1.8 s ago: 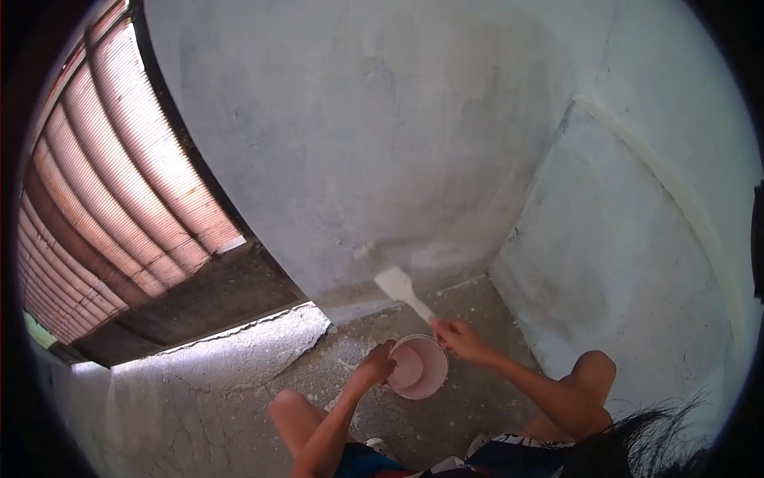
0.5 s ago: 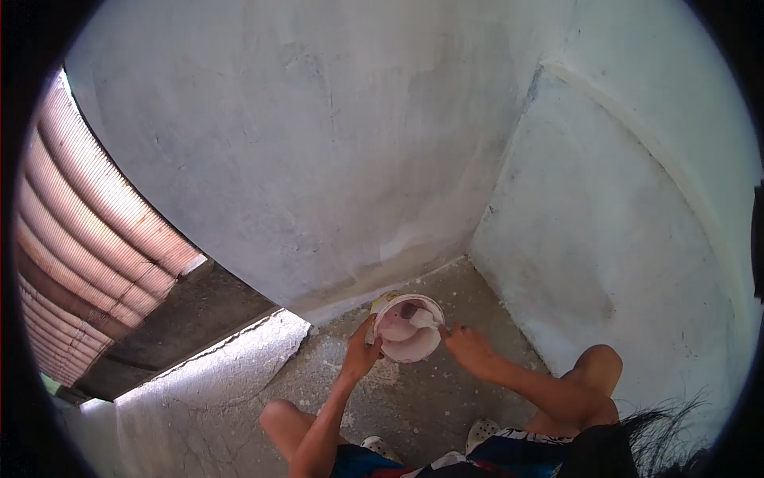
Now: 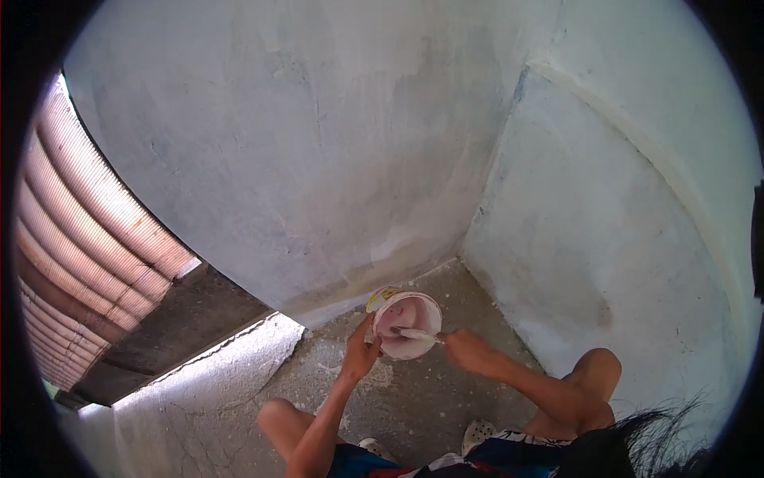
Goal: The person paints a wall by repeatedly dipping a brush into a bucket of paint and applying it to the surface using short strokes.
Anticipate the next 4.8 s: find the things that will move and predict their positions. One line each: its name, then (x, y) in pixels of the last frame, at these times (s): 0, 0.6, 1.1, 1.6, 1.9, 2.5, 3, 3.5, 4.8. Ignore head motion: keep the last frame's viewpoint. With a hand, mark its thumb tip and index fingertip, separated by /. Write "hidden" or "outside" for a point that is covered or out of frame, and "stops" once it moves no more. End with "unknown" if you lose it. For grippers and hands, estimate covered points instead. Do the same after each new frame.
white paintbrush: (424, 336) (437, 298) (434, 297) (424, 290) (417, 262) (415, 276) (443, 268) (463, 204) (479, 222)
small pink paint bucket: (407, 325) (393, 308) (389, 303) (399, 335) (410, 354) (408, 360) (412, 355) (408, 355) (440, 338)
left hand: (379, 337)/(372, 313) (369, 325)/(360, 309) (366, 323)/(356, 308) (374, 343)/(366, 327) (386, 357)/(382, 341) (385, 361)/(380, 343) (389, 357)/(386, 338) (384, 358)/(382, 342) (425, 353)/(408, 339)
right hand: (449, 349)/(443, 338) (478, 312)/(475, 324) (475, 310)/(473, 323) (455, 302)/(451, 314) (455, 282)/(447, 296) (440, 292)/(433, 302) (480, 278)/(472, 291) (510, 247)/(494, 263) (504, 245)/(496, 257)

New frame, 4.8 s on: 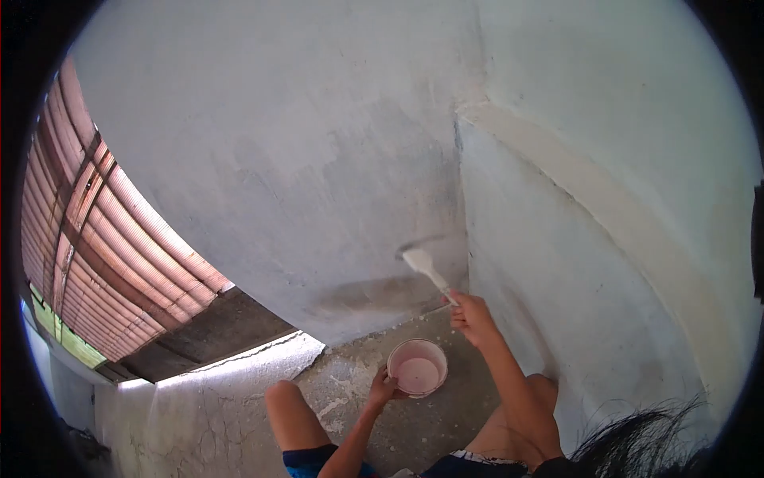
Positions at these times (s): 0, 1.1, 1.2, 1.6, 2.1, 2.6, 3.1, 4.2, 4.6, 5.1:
white paintbrush: (427, 269) (419, 255) (417, 268) (453, 342) (454, 326) (452, 328) (455, 310) (427, 262) (439, 219) (433, 289)
small pink paint bucket: (417, 368) (431, 361) (434, 356) (456, 336) (451, 325) (455, 325) (443, 311) (435, 337) (438, 340) (441, 356)
left hand: (397, 378)/(390, 364) (413, 375)/(414, 359) (414, 370)/(415, 353) (426, 342)/(432, 316) (422, 336)/(424, 310) (427, 334)/(428, 309) (420, 325)/(419, 303) (413, 343)/(419, 326) (417, 344)/(423, 328) (419, 356)/(428, 340)
right hand: (452, 291)/(445, 301) (441, 291)/(433, 301) (445, 299)/(435, 312) (464, 370)/(470, 366) (462, 353)/(465, 347) (460, 353)/(463, 345) (474, 326)/(484, 338) (448, 280)/(443, 292) (462, 259)/(453, 273) (446, 307)/(449, 324)

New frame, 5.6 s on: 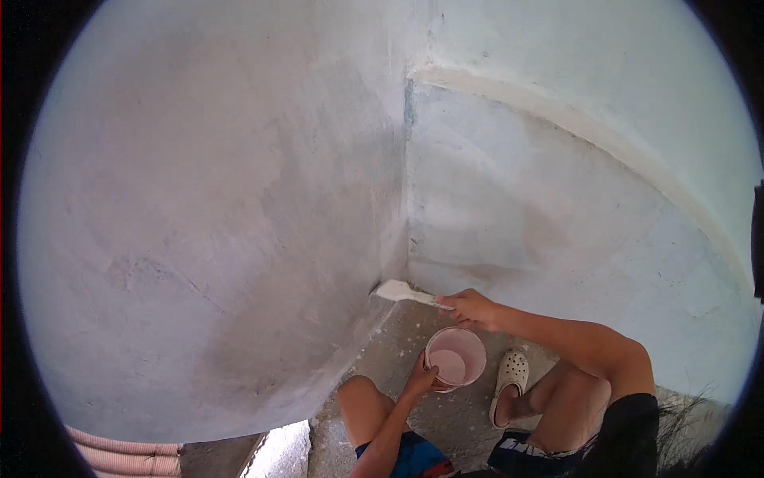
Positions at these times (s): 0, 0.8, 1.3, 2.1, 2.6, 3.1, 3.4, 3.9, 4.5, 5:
white paintbrush: (411, 294) (453, 197) (439, 269) (473, 206) (470, 308) (458, 318) (466, 299) (464, 300) (444, 283) (440, 274)
small pink paint bucket: (455, 358) (448, 348) (441, 346) (438, 333) (447, 320) (440, 317) (432, 315) (423, 315) (414, 321) (421, 330)
left hand: (437, 369)/(428, 348) (431, 362)/(422, 343) (425, 361)/(415, 342) (421, 353)/(410, 334) (434, 346)/(413, 323) (427, 345)/(406, 323) (422, 342)/(402, 321) (415, 341)/(399, 325) (406, 343)/(389, 329) (412, 352)/(396, 334)
right hand: (436, 297)/(441, 314) (502, 225)/(500, 252) (463, 271)/(470, 290) (520, 238)/(521, 235) (497, 322)/(486, 310) (484, 323)/(482, 319) (494, 296)/(499, 296) (496, 294)/(504, 310) (481, 284)/(482, 300) (459, 283)/(465, 291)

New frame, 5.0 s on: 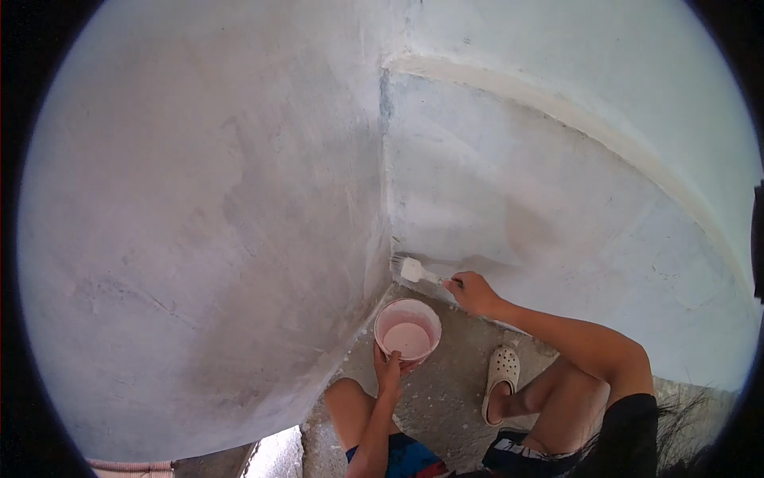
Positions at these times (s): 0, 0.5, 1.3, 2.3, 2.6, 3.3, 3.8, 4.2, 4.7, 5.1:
white paintbrush: (424, 274) (422, 224) (416, 273) (444, 193) (412, 237) (397, 318) (406, 272) (411, 303) (407, 282) (403, 301)
small pink paint bucket: (407, 331) (412, 331) (415, 340) (414, 339) (413, 342) (413, 358) (419, 357) (410, 359) stops
left hand: (399, 354)/(382, 336) (402, 353)/(387, 336) (404, 359)/(391, 340) (403, 359)/(391, 342) (400, 359)/(389, 343) (397, 371)/(385, 355) (403, 370)/(391, 353) (396, 371)/(384, 356) stops
right hand: (444, 282)/(451, 290) (463, 253)/(465, 259) (446, 278)/(448, 298) (497, 223)/(494, 250) (456, 255)/(460, 281) (414, 318)/(432, 329) (435, 273)/(440, 291) (427, 296)/(439, 311) (427, 284)/(435, 304) (422, 298)/(435, 314)

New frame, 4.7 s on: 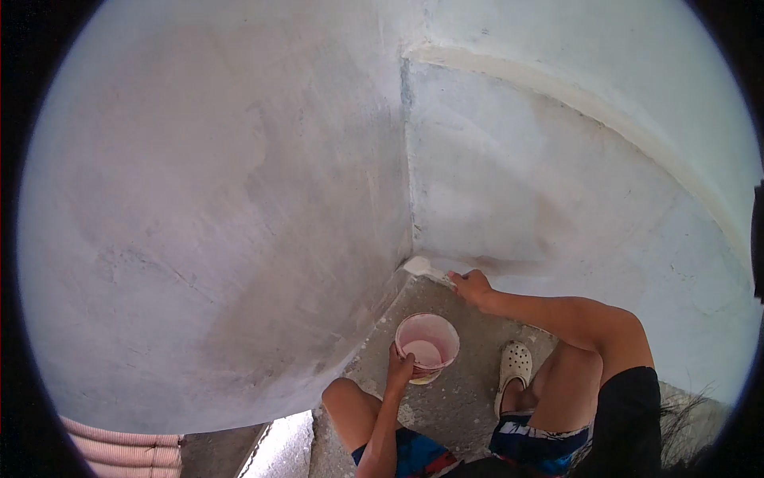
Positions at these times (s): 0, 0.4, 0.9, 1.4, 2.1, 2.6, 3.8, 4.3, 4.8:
white paintbrush: (427, 271) (423, 290) (432, 251) (454, 203) (434, 274) (425, 272) (390, 407) (399, 399) (399, 402)
small pink paint bucket: (426, 345) (424, 347) (424, 344) (422, 341) (422, 339) (425, 339) (386, 416) stops
left hand: (411, 355)/(399, 338) (408, 357)/(398, 341) (408, 356)/(397, 340) (406, 349)/(396, 337) (404, 344)/(394, 333) (411, 348)/(400, 334) (365, 427)/(350, 402) (370, 418)/(365, 392) (366, 418)/(363, 390)
right hand: (447, 274)/(454, 294) (442, 287)/(454, 305) (456, 256)/(462, 275) (494, 227)/(504, 258) (452, 278)/(467, 295) (439, 272)/(458, 282) (408, 389)/(408, 386) (436, 387)/(420, 385) (434, 387)/(419, 386)

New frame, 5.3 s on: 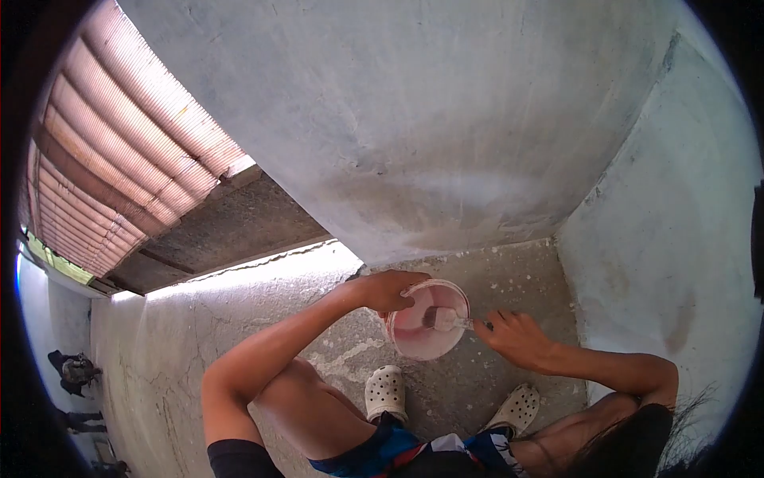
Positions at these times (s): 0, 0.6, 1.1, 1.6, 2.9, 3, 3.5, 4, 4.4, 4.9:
white paintbrush: (454, 320) (463, 310) (471, 311) (512, 264) (522, 249) (525, 247) (514, 281) (512, 258) (497, 254) (488, 251)
small pink paint bucket: (427, 319) (413, 302) (420, 300) (415, 298) (418, 304) (416, 304) (416, 307) (416, 307) (413, 310) (406, 318)
left hand: (411, 303)/(434, 279) (390, 288)/(403, 271) (395, 291)/(400, 267) (389, 287)/(392, 264) (392, 293)/(397, 269) (392, 293)/(396, 270) (392, 295)/(396, 272) (391, 297)/(396, 271) (389, 299)/(395, 274) (384, 304)/(393, 284)
right hand: (498, 334)/(484, 320) (508, 317)/(513, 319) (505, 321)/(506, 337) (534, 286)/(534, 308) (545, 277)/(542, 301) (547, 277)/(543, 303) (530, 299)/(533, 316) (532, 282)/(532, 302) (525, 288)/(522, 308) (513, 273)/(513, 293)

